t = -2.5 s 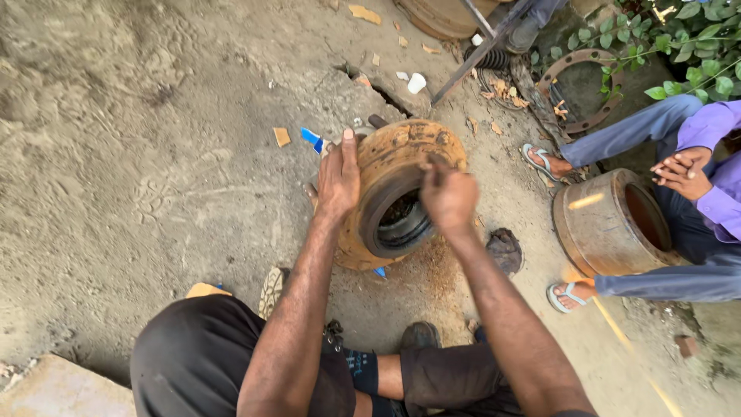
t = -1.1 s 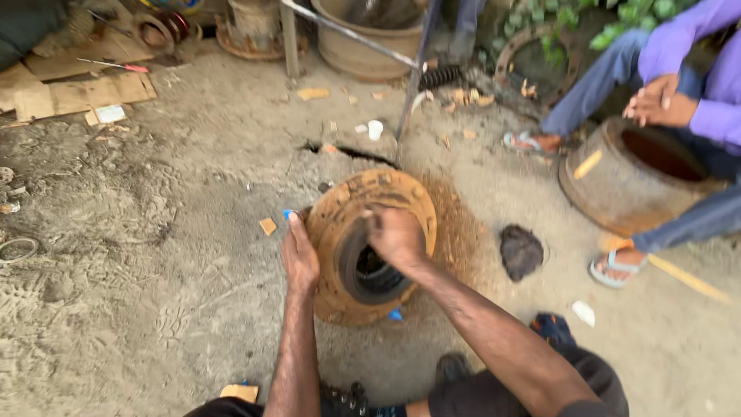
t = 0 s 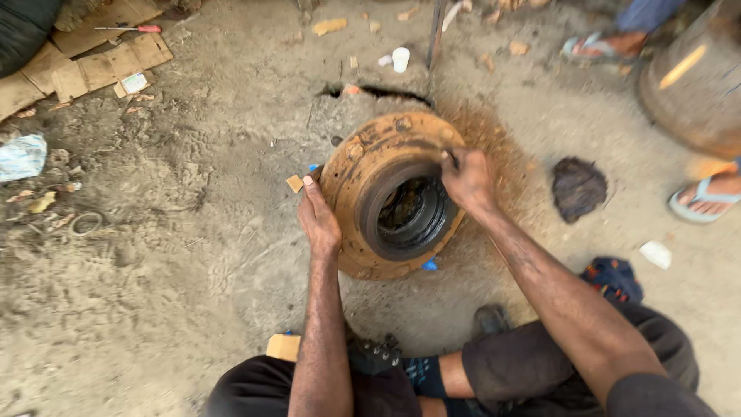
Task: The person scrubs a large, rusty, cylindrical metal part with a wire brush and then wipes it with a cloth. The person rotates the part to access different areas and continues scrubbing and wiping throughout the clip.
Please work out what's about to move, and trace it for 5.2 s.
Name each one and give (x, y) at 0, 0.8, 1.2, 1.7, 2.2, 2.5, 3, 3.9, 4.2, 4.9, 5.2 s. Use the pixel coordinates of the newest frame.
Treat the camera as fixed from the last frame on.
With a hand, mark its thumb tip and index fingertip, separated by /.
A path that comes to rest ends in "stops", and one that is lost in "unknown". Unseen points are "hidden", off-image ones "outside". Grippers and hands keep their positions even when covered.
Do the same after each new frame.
small flat metal scraper: (452, 159) (461, 185) (457, 221) (463, 210) (461, 197) (458, 195) (460, 194) (444, 169) (461, 188) (437, 237) (437, 234)
left hand: (305, 178)/(320, 169) (290, 193)/(304, 175) (282, 196)/(296, 177) (278, 202)/(296, 178) (278, 200)/(292, 179) (279, 201)/(293, 179) (276, 199)/(288, 179) (290, 190)/(306, 170) stops
right hand: (445, 156)/(442, 147) (453, 183)/(447, 186) (450, 218)/(445, 216) (458, 201)/(450, 206) (456, 193)/(450, 200) (457, 191)/(455, 194) (455, 190)/(449, 194) (459, 176)/(448, 173) (450, 184)/(447, 187) (434, 233)/(431, 238) (439, 234)/(438, 237)

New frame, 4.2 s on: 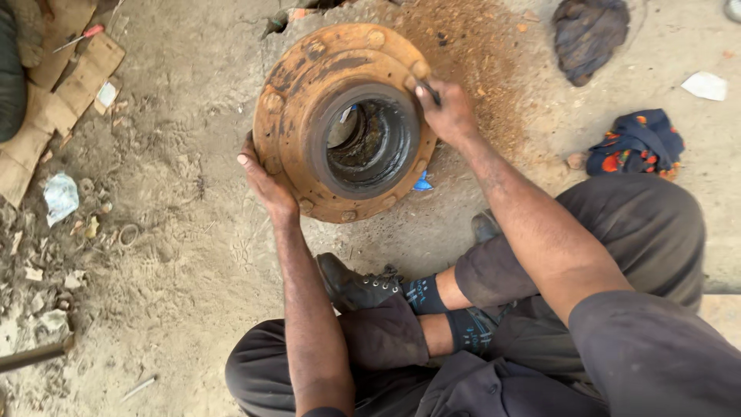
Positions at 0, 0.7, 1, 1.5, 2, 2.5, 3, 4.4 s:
small flat metal scraper: (428, 90) (427, 150) (425, 148) (426, 154) (418, 175) (407, 185) (405, 178) (343, 195)
left hand: (238, 159)/(250, 129) (238, 158)/(249, 129) (234, 160)/(254, 128) (238, 156)/(252, 129) (243, 151)/(254, 125) (241, 148)/(255, 122) (234, 151)/(253, 120) (225, 150)/(248, 118)
right hand: (414, 91)/(415, 95) (421, 148)/(422, 153) (426, 148)/(427, 150) (420, 152)/(415, 165) (409, 178)/(409, 192) (399, 181)/(396, 196) (400, 182)/(404, 190) (342, 199)/(349, 200)

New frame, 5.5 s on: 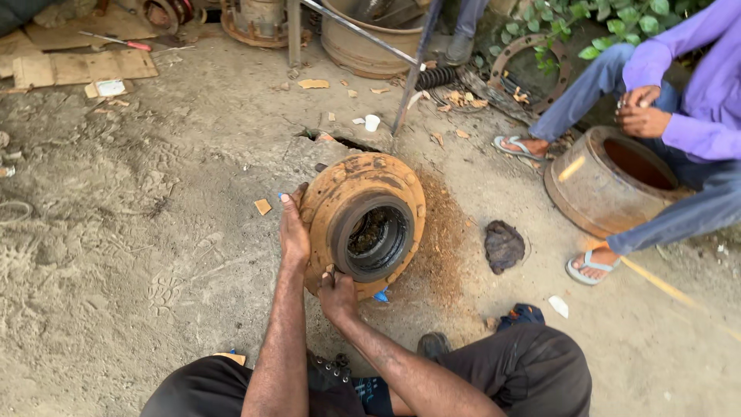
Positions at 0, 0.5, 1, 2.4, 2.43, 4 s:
small flat metal scraper: (331, 273) (333, 280) (329, 277) (396, 243) (398, 236) (494, 278)
navy cloth with orange pattern: (522, 317) (522, 317) (522, 317) (522, 317) (522, 317) (474, 226)
left hand: (283, 196)/(302, 186) (271, 206)/(300, 194) (274, 207)/(305, 195) (276, 217)/(277, 200) (273, 215)/(277, 201) (274, 192)/(271, 177)
right hand: (325, 274)/(323, 286) (326, 288)/(323, 288) (320, 290)/(320, 281) (416, 232)/(412, 242) (411, 235)/(407, 245) (488, 225)/(493, 203)

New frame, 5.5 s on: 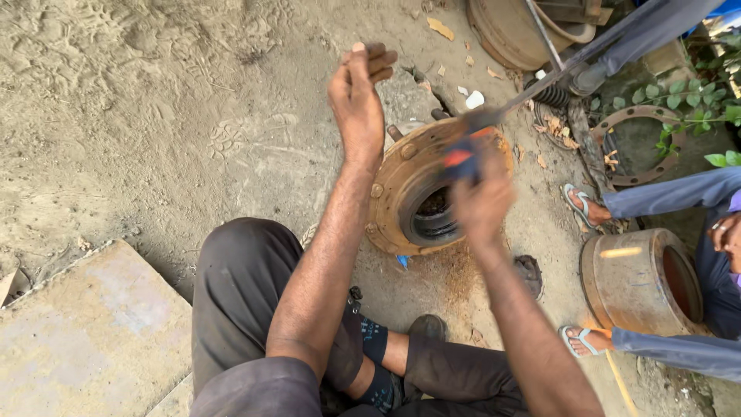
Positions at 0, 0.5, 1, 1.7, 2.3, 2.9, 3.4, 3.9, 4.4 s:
navy cloth with orange pattern: (465, 156) (453, 150) (440, 143) (470, 124) (471, 128) (422, 148) (515, 163) (541, 147) (494, 212)
left hand: (356, 49)/(380, 48) (359, 49)/(385, 50) (359, 56)/(384, 57) (364, 57)/(389, 61) (370, 58)/(393, 64) (370, 52)/(390, 62) (433, 135)/(414, 105) (426, 137)/(409, 107) (421, 137)/(404, 109)
right hand: (471, 171)/(476, 141) (371, 225)/(362, 220) (438, 167)/(431, 132) (459, 150)/(460, 118) (467, 155)/(472, 125) (410, 183)/(409, 162) (493, 171)/(494, 164) (498, 158)/(512, 143) (472, 205)/(478, 198)

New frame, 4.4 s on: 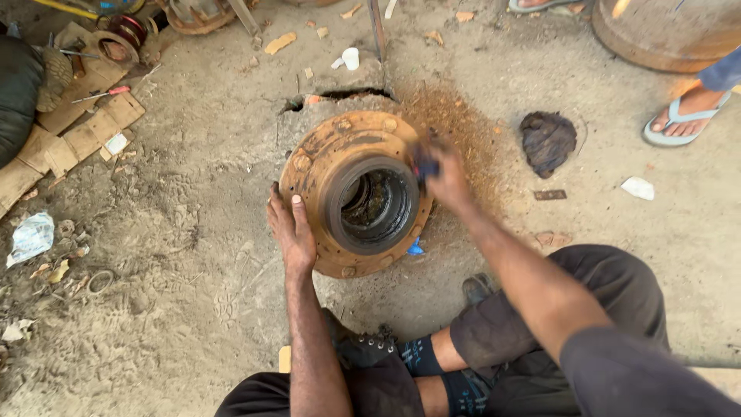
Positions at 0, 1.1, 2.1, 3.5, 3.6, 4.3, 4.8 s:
navy cloth with orange pattern: (425, 162) (428, 206) (341, 259) (348, 110) (367, 127) (277, 252) (299, 163)
left hand: (296, 198)/(274, 185) (299, 192)/(283, 170) (250, 196)/(261, 176) (365, 133)/(360, 96) (368, 141)/(372, 108) (292, 258)/(262, 250) (310, 172)/(290, 144)
right hand: (412, 168)/(410, 158) (423, 217)/(426, 196) (351, 265)/(342, 243) (431, 163)/(419, 162) (431, 167)/(421, 165) (451, 157)/(442, 158) (453, 154)/(442, 153)

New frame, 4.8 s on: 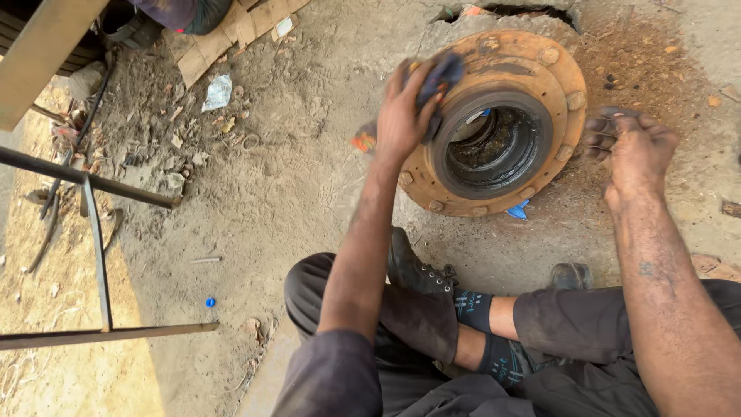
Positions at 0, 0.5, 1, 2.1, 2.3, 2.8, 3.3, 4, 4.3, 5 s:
navy cloth with orange pattern: (428, 87) (430, 187) (513, 159) (544, 120) (525, 176) (613, 68) (548, 165) (620, 54) (530, 73) (595, 95)
left hand: (437, 99)/(426, 64) (436, 207)/(417, 184) (510, 179)/(473, 147) (541, 165)/(542, 157) (524, 199)/(533, 189) (566, 91)/(600, 57) (543, 197)/(557, 183) (562, 79)/(625, 27) (522, 100)/(529, 68) (572, 130)/(600, 110)
right hand: (618, 118)/(602, 114) (607, 116)/(593, 117) (669, 104)/(651, 102) (666, 74)/(653, 68) (661, 82)/(646, 74) (723, 105)/(706, 97) (689, 109)/(677, 98) (707, 128)/(697, 114) (696, 120)/(681, 110) (691, 117)/(677, 111)

